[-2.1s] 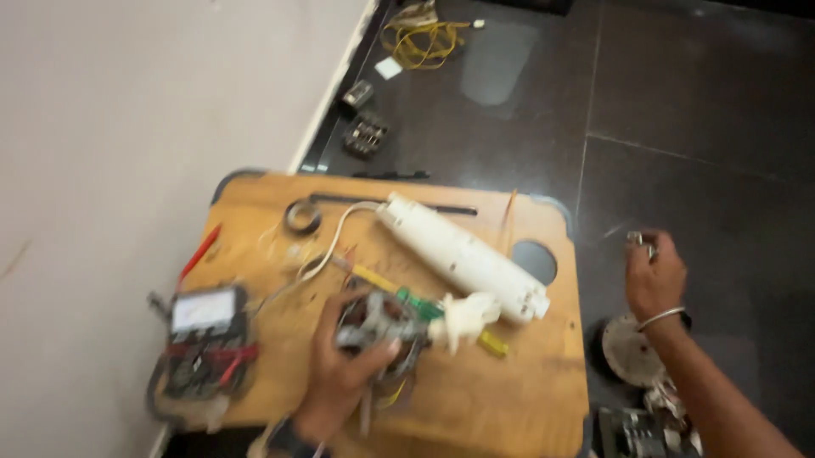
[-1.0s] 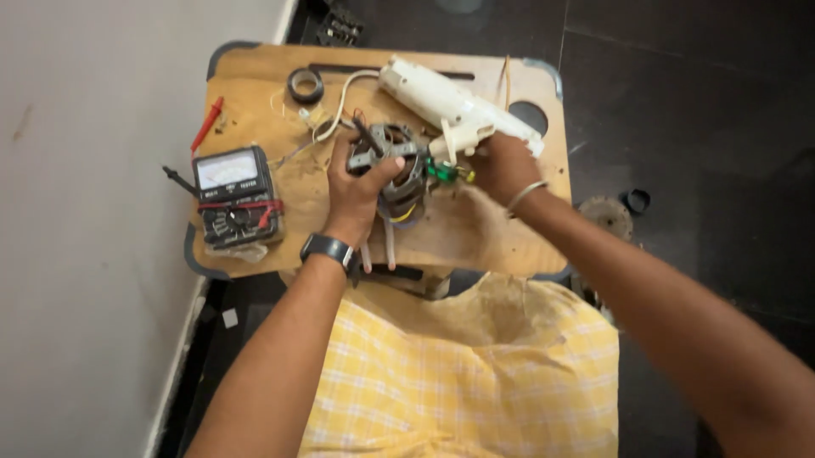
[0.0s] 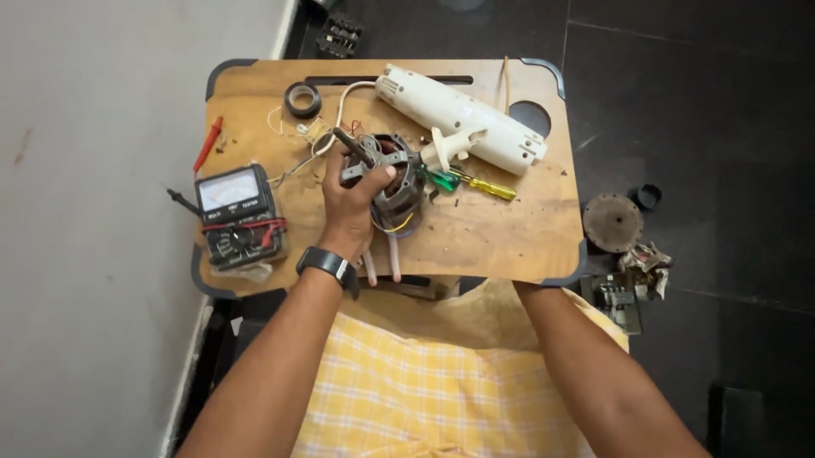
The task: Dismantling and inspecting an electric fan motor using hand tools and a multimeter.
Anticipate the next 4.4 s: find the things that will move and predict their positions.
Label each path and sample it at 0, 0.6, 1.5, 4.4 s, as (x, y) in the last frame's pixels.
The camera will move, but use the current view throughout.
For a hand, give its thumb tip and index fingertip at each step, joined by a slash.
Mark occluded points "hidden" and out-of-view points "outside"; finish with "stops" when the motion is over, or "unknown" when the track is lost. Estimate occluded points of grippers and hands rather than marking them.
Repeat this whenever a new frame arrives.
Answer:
fan motor with white plastic bracket: (387, 176) (379, 149) (365, 150) (350, 185)
wooden lap table: (388, 176) (388, 167) (386, 171) (415, 190)
left hand: (386, 169)/(370, 144) (384, 149)/(369, 122) (371, 148)/(361, 126) (369, 224)/(376, 216)
right hand: (528, 236)/(503, 226) (485, 275)/(476, 264) (452, 277)/(460, 270) (560, 305)/(558, 304)

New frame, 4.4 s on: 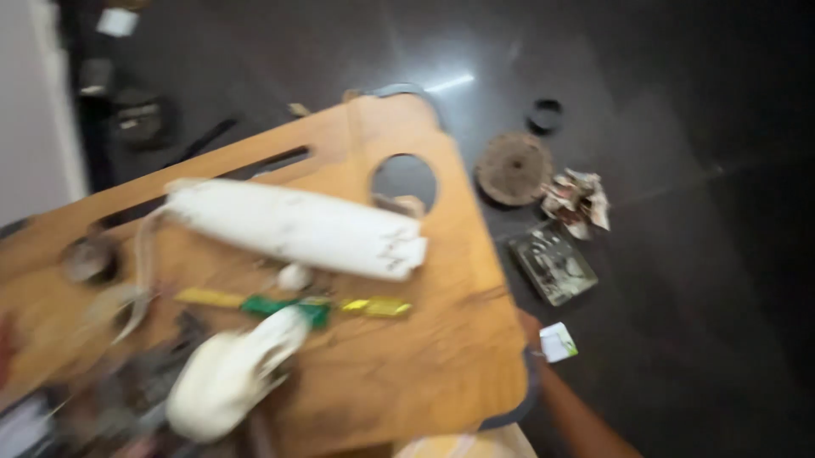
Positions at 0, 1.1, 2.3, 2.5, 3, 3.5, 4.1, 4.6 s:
fan motor with white plastic bracket: (159, 388) outside outside outside outside outside outside outside
green-handled screwdriver: (261, 305) (261, 305) hidden hidden hidden hidden hidden (304, 343)
left hand: (214, 437)/(231, 395) outside outside outside outside outside outside outside
right hand: (523, 311)/(520, 307) outside outside outside outside outside outside (332, 381)/(305, 346)

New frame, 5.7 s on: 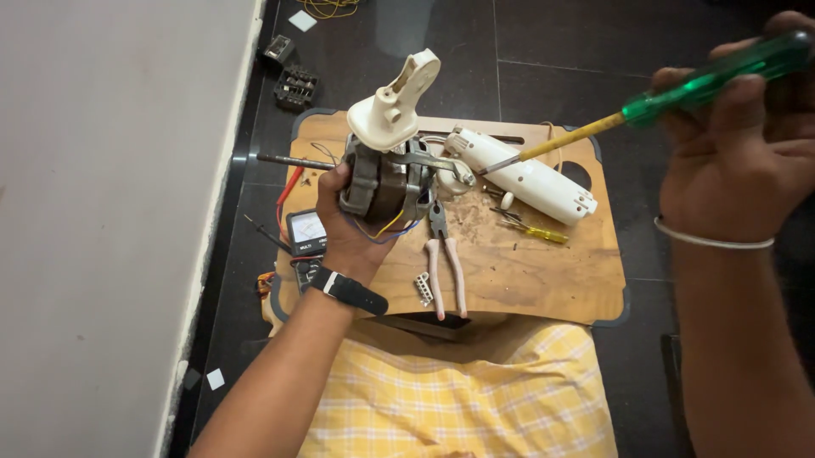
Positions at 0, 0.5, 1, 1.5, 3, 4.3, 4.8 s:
fan motor with white plastic bracket: (385, 179) (391, 182) (390, 181) (392, 179) (399, 179) (403, 175) (407, 177)
green-handled screwdriver: (637, 112) (621, 124) (627, 123) (605, 117) (597, 133) (601, 144) (599, 152)
left hand: (339, 165)/(380, 142) (346, 168)/(388, 143) (347, 167)/(388, 140) (352, 167)/(393, 143) (368, 168)/(388, 142) (375, 165)/(390, 137) (381, 165)/(398, 139)
right hand: (740, 96)/(749, 62) (717, 92)/(743, 60) (722, 91)/(745, 61) (701, 67)/(747, 7) (671, 78)/(683, 88) (673, 107)/(674, 114) (670, 106)/(664, 121)

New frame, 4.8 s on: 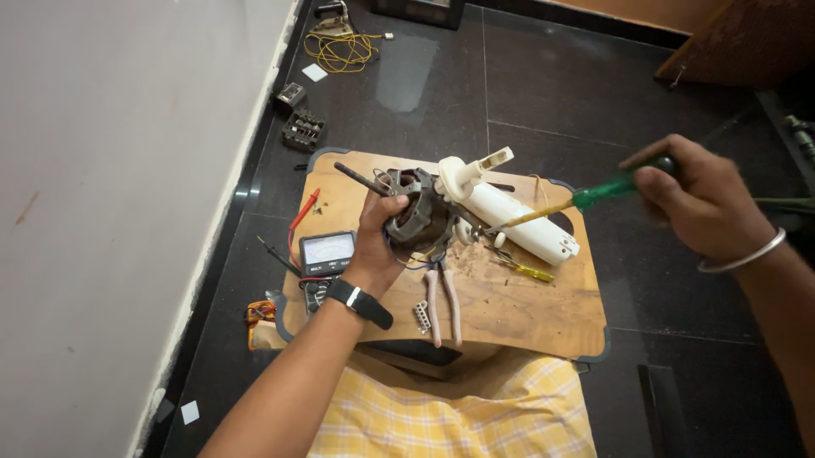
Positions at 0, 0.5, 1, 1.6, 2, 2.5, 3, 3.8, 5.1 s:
green-handled screwdriver: (582, 200) (582, 194) (625, 180) (642, 185) (634, 201) (654, 202) (682, 193) (680, 189) (674, 203)
left hand: (399, 199)/(413, 179) (401, 198)/(413, 178) (404, 199)/(417, 178) (410, 195)/(420, 176) (422, 207)/(422, 180) (422, 211)/(421, 178) (413, 203)/(421, 175) (397, 196)/(422, 177) (413, 208)/(420, 183)
right hand: (637, 165)/(633, 177) (636, 172)/(635, 174) (630, 182)/(619, 173) (628, 182)/(631, 187) (626, 188)/(632, 202) (616, 204)/(633, 214) (640, 218)/(638, 200) (667, 205)/(666, 186) (629, 231)/(616, 209)

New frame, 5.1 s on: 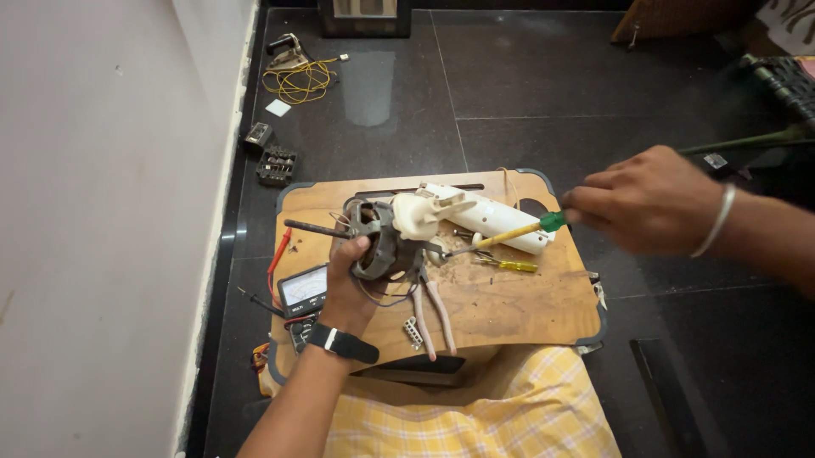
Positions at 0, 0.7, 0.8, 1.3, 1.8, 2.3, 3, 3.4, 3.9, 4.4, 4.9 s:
fan motor with white plastic bracket: (387, 242) (384, 243) (387, 245) (388, 248) (388, 244) (382, 247) (427, 280) (430, 289) (434, 293) (446, 299) (446, 297)
green-handled screwdriver: (548, 223) (545, 228) (544, 231) (542, 235) (541, 254) (480, 301) stops
long thin bolt: hidden hidden hidden hidden hidden hidden hidden (489, 253) (475, 264) (482, 271) (481, 275)
left hand: (362, 241)/(369, 211) (360, 242)/(365, 208) (362, 242)/(367, 210) (371, 249)/(368, 215) (375, 234)/(366, 215) (370, 234)/(361, 218) (430, 277)/(420, 252) (436, 296)/(428, 258) (439, 302)/(433, 261) (462, 313)/(446, 268) (461, 311)/(444, 266)
right hand: (581, 219)/(565, 199) (562, 226)/(579, 219) (560, 224)/(581, 225) (548, 215)/(571, 239) (555, 264)/(559, 267) (489, 309)/(503, 303) (487, 277)/(487, 262) (498, 261)/(495, 254) (490, 270)/(487, 263) (493, 271)/(496, 256) (492, 273)/(497, 259)

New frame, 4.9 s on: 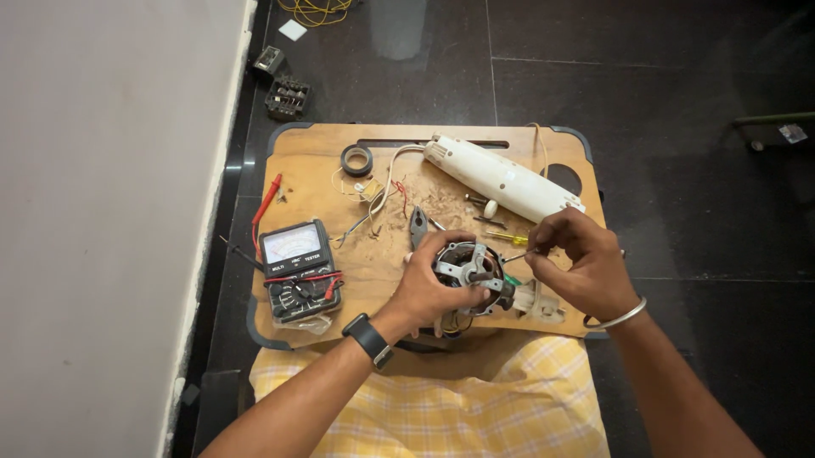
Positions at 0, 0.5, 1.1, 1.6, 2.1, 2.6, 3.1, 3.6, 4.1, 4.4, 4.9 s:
fan motor with white plastic bracket: (469, 276) (469, 274) (468, 272) (466, 271) (465, 272) (461, 271) (462, 270) (457, 264) stops
long thin bolt: (514, 258) (513, 256) (502, 254) (502, 251) (496, 247) hidden hidden hidden hidden hidden hidden
left hand: (484, 296)/(472, 240) (484, 294)/(470, 239) (482, 290)/(470, 237) (478, 287)/(469, 237) (478, 286)/(471, 238) (462, 285)/(469, 236) (471, 308)/(470, 236) (460, 298)/(459, 228) (458, 306)/(470, 233) (458, 309)/(464, 227) (458, 302)/(438, 227)
right hand: (528, 258)/(538, 243) (527, 258)/(531, 248) (507, 257)/(512, 251) (505, 257)/(512, 251) (505, 255)/(508, 249) (498, 260)/(496, 251) (499, 260)/(496, 247) (506, 260)/(499, 234) (492, 268)/(484, 243) (496, 265)/(486, 245) (497, 259)/(491, 239)

